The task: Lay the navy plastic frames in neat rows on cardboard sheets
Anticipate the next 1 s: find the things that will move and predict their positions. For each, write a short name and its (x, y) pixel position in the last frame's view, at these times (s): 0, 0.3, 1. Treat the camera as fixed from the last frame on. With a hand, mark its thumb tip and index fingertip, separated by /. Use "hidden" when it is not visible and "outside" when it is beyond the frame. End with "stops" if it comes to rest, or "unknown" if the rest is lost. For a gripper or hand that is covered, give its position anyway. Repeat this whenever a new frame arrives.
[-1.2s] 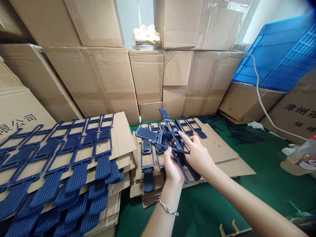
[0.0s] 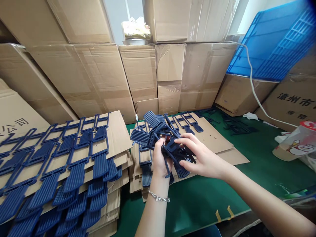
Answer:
single navy plastic frame: hidden (186, 148) (207, 138)
right hand: (184, 160)/(175, 140) (185, 132)/(181, 126) (199, 124)/(201, 130)

